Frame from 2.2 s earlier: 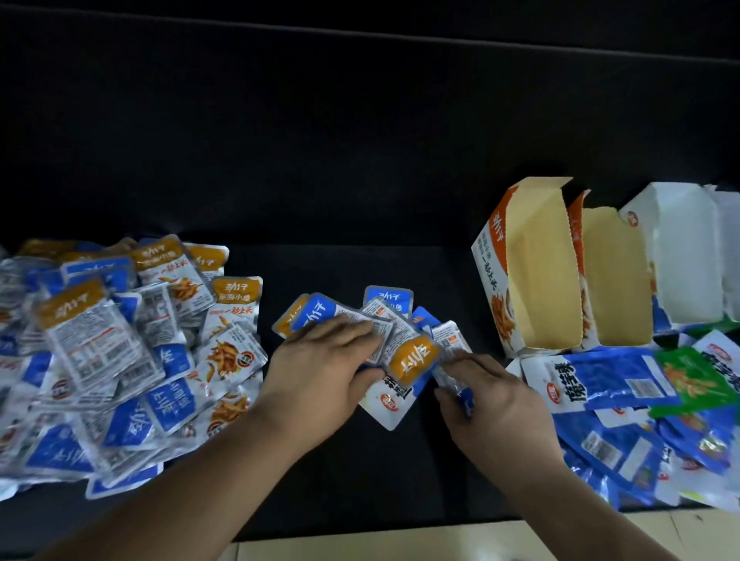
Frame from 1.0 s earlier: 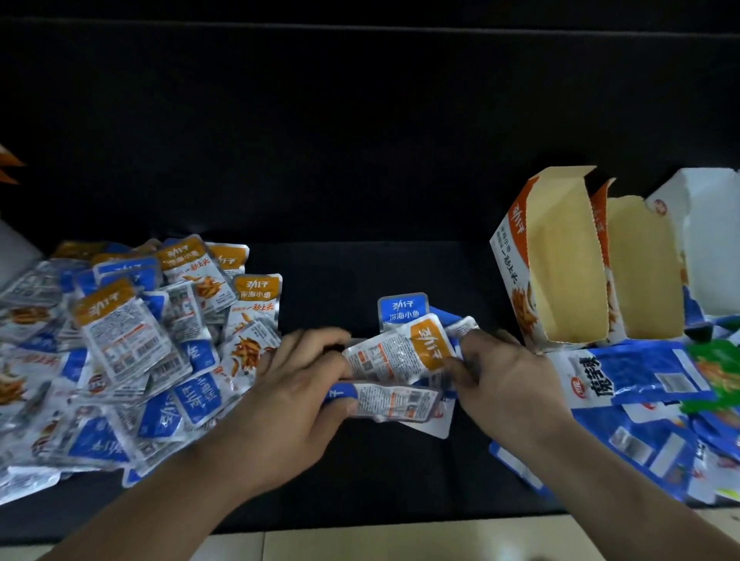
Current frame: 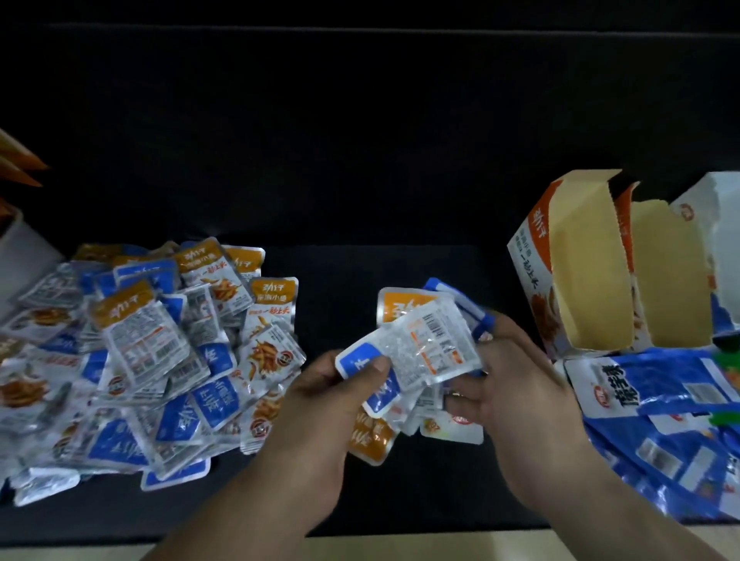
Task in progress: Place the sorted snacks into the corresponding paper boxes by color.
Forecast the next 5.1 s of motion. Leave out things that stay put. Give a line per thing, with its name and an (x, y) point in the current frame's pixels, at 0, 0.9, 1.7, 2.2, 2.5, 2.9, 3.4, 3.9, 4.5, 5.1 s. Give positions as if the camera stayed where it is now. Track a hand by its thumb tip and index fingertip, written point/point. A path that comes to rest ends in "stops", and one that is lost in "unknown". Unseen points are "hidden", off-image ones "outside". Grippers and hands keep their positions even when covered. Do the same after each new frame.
blue-topped fish snack packet: (410, 350) (279, 310) stops
orange-topped fish snack packet: (405, 310) (239, 339) stops
blue-topped fish snack packet: (417, 314) (417, 314) (417, 314) (423, 365) (423, 388) (347, 364) (336, 367) (405, 381) (370, 380) (356, 409)
blue-topped fish snack packet: hidden (498, 352) (498, 352) (483, 365) (483, 342) (414, 387) (375, 400) (442, 421) (398, 376) (357, 378)
blue and white konjac snack pouch: (451, 421) (451, 421) (451, 421) (451, 421) (451, 421) (451, 421) (456, 370) (541, 402) (525, 397) (525, 397)
blue and white konjac snack pouch: (465, 312) (320, 345) (601, 422) (599, 414) stops
left hand: (387, 366)/(387, 357) (302, 369)/(297, 336) (487, 425)/(476, 333) (465, 436)/(454, 385) (426, 426)/(405, 350) (357, 371)/(360, 361) (382, 393)/(377, 386) (430, 405)/(430, 391) (375, 384)/(391, 375) (342, 387)/(367, 378)
right hand: (468, 349)/(442, 318) (327, 373)/(327, 332) (603, 432)/(592, 412) (487, 431)/(486, 389) (513, 372)/(506, 369) (470, 379)/(448, 362) (433, 428)/(434, 384) (506, 474)/(504, 420) (413, 372)/(414, 356) (381, 397)/(374, 386)

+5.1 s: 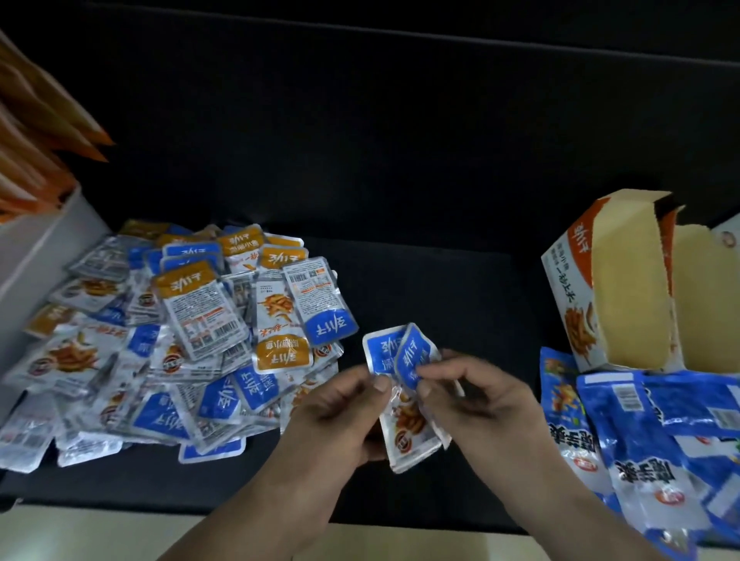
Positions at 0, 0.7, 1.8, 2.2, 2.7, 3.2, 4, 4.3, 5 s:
blue-topped fish snack packet: (320, 301) (320, 301) (404, 343) (446, 301) (432, 272) (447, 278) (451, 282) stops
orange-topped fish snack packet: (280, 324) (280, 324) (280, 324) (280, 324) (280, 324) (280, 324) (280, 324) (280, 324) (361, 287)
blue-topped fish snack packet: (400, 403) (412, 366) (403, 272) stops
blue-topped fish snack packet: (421, 372) (428, 359) (438, 236) (438, 236) (438, 236) (438, 236) hidden hidden hidden
orange-topped fish snack packet: (200, 310) (200, 310) (200, 310) (200, 310) (200, 310) (200, 310) (203, 299) (222, 309) (248, 306)
left hand: (386, 380)/(410, 374) (413, 354)/(425, 328) (389, 311)/(395, 286) (403, 327)/(379, 275) (358, 415)/(363, 383) (357, 429)/(364, 388) (296, 388)/(280, 323) (294, 384)/(280, 335) (360, 319)/(367, 293)
right hand: (420, 394)/(419, 383) (423, 372)/(438, 337) (425, 340)/(419, 308) (449, 318)/(466, 302) (414, 313)/(418, 282) (418, 317)/(431, 275) (339, 359)/(337, 325) (366, 317)/(372, 287) (374, 310)/(360, 296)

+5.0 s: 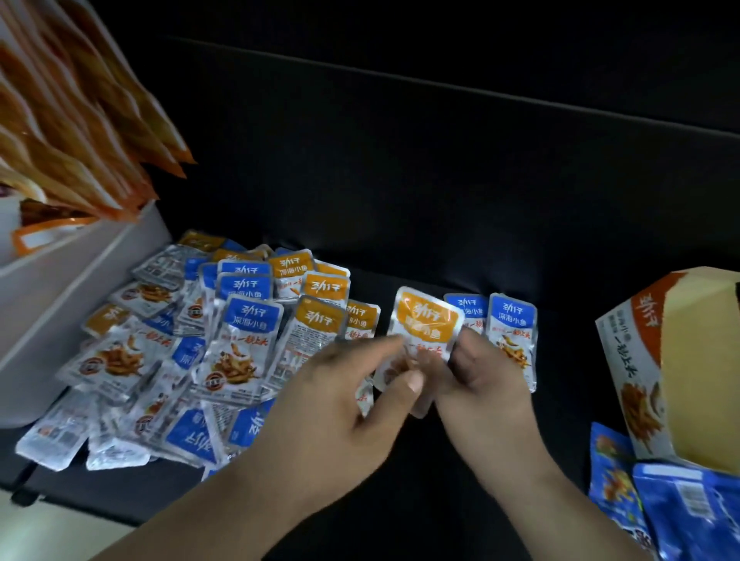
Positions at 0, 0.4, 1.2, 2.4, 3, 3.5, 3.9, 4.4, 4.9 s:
orange-topped fish snack packet: (419, 335) (404, 319) (378, 276) stops
orange-topped fish snack packet: (305, 341) (316, 333) (255, 312) (236, 278) (252, 267) (335, 340) (337, 324) (333, 372) (383, 353)
orange-topped fish snack packet: (360, 324) (360, 324) (360, 324) (311, 287) (308, 253) (378, 316) (390, 326) (390, 321) (375, 291)
left hand: (418, 372)/(425, 344) (328, 413)/(314, 378) (301, 402)/(293, 354) (319, 323)/(291, 292) (290, 277)/(289, 291) (341, 320)/(355, 323) (331, 322)/(346, 322) (346, 340)/(357, 336) (358, 351)/(371, 329)
right hand: (424, 359)/(412, 342) (420, 329)/(420, 299) (349, 367)/(368, 326) (347, 374)/(353, 326) (376, 362)/(359, 319) (377, 320)/(379, 315) (396, 339)/(393, 327) (395, 313)/(413, 332) (401, 344)/(412, 329)

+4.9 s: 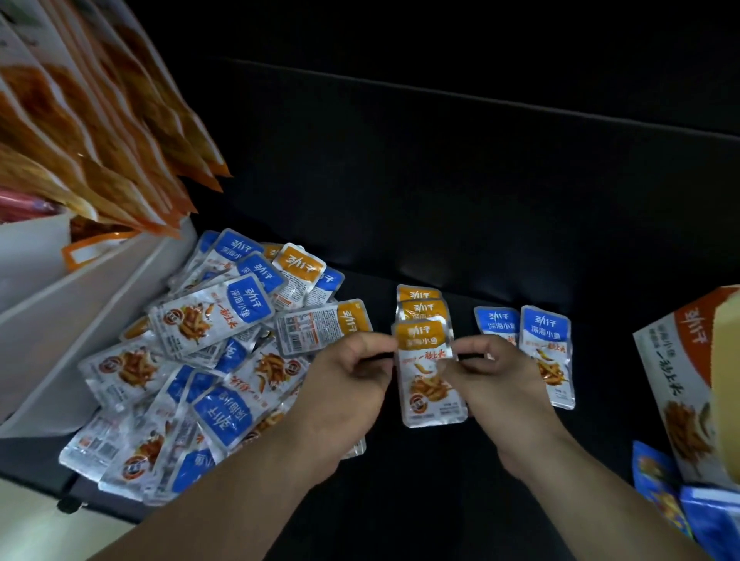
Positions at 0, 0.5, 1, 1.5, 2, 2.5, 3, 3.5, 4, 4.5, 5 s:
orange-topped fish snack packet: (428, 372) (432, 367) (423, 342) (430, 326) stops
orange-topped fish snack packet: (324, 326) (343, 325) (380, 344) (413, 346) (398, 332) (398, 331) (379, 359) (395, 349) (417, 340) (427, 340) (429, 359)
blue-topped fish snack packet: (212, 315) (212, 315) (212, 315) (212, 315) (212, 315) (304, 307) (320, 296) (514, 365) (532, 371) (527, 357) (517, 358)
blue-topped fish snack packet: hidden (275, 346) (275, 346) (275, 346) (275, 346) (309, 341) (306, 338) (529, 421) (570, 388) (576, 373) (577, 371)
left hand: (393, 366)/(407, 344) (323, 345)/(329, 339) (378, 352)/(388, 337) (388, 366)/(387, 352) (335, 436)/(327, 399) (306, 350)/(295, 280) (291, 303)/(286, 312) (426, 428)/(419, 367) (445, 443)/(433, 385) (444, 434)/(462, 358) (440, 438)/(443, 381)
right hand: (437, 359)/(448, 343) (424, 382)/(439, 357) (416, 379)/(425, 347) (423, 400)/(420, 356) (375, 383)/(394, 333) (375, 385)/(384, 335) (405, 364)/(405, 339) (520, 361)/(531, 348) (537, 364)/(580, 343) (493, 385)/(509, 335) (480, 379)/(487, 349)

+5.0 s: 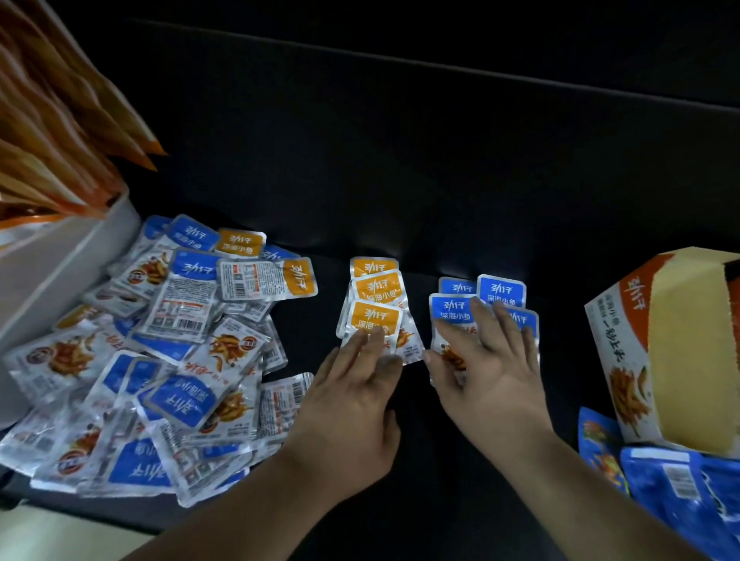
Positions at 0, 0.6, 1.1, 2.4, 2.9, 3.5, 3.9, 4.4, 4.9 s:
orange-topped fish snack packet: (371, 335) (359, 340) (349, 361) (369, 312) stops
blue-topped fish snack packet: (520, 341) (522, 360) stops
orange-topped fish snack packet: (225, 356) (225, 356) (230, 351) (261, 355) (267, 328) (369, 337) (359, 354) (362, 398) (364, 398)
blue-topped fish snack packet: hidden hidden hidden hidden (259, 381) (267, 367) (280, 359) (333, 360) (320, 356)
left hand: (390, 414)/(396, 359) (362, 434)/(356, 379) (277, 455)/(270, 391) (200, 408)/(234, 372) (231, 363)/(251, 354) (258, 355)/(265, 365) (284, 384)/(281, 357) (335, 384)/(333, 372) (319, 375)/(298, 308)
right hand: (431, 354)/(441, 325) (394, 375)/(386, 338) (338, 418)/(330, 392) (334, 411)/(327, 375) (298, 333)/(334, 321) (367, 345)/(372, 340) (372, 391)/(364, 373) (348, 383)/(355, 327) (358, 376)/(335, 362)

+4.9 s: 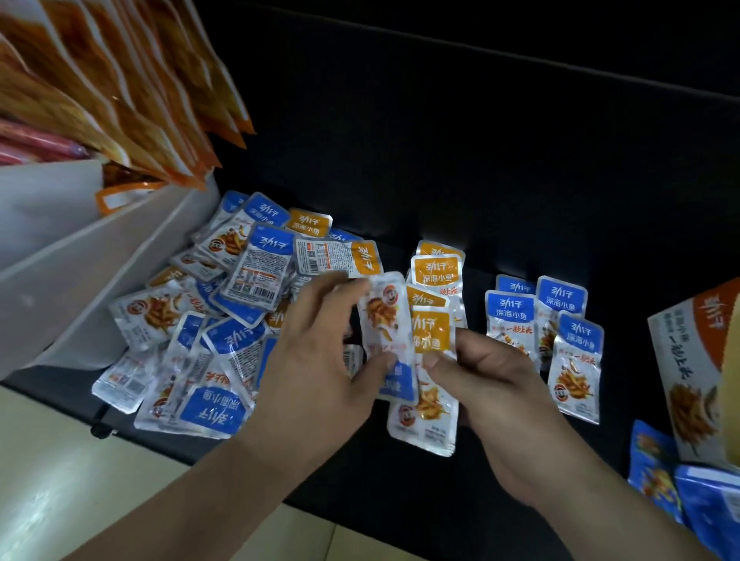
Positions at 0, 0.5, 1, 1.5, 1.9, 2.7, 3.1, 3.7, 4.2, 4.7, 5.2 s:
orange-topped fish snack packet: (425, 382) (456, 360) (408, 343) stops
blue-topped fish snack packet: (388, 337) (509, 482) (509, 482) (535, 487) (543, 446) (549, 350) (554, 337) (544, 345) stops
orange-topped fish snack packet: (339, 257) (339, 257) (339, 257) (339, 257) (339, 257) (339, 257) (339, 257) (339, 257) (357, 263) (341, 284) (341, 278)
blue-topped fish snack packet: hidden hidden (304, 367) (304, 367) (304, 367) (304, 367) (304, 367) (309, 331) (325, 324) (344, 314) (367, 303)
left hand: (388, 355)/(375, 290) (364, 377)/(373, 324) (404, 418)/(411, 367) (507, 529)/(504, 482) (486, 483)/(491, 475) (444, 391)/(463, 374) (399, 421)/(408, 405) (301, 383)/(301, 377) (363, 319)/(357, 259) (336, 307)/(334, 306) (346, 319)/(339, 303)
right hand: (429, 359)/(408, 344) (449, 338)/(436, 333) (424, 311)/(433, 312) (548, 403)/(543, 402) (618, 393)/(611, 385) (559, 351)/(588, 329) (490, 367)/(493, 350) (377, 385)/(378, 337) (367, 365)/(376, 303) (367, 351)/(378, 308) (405, 302)/(392, 309)

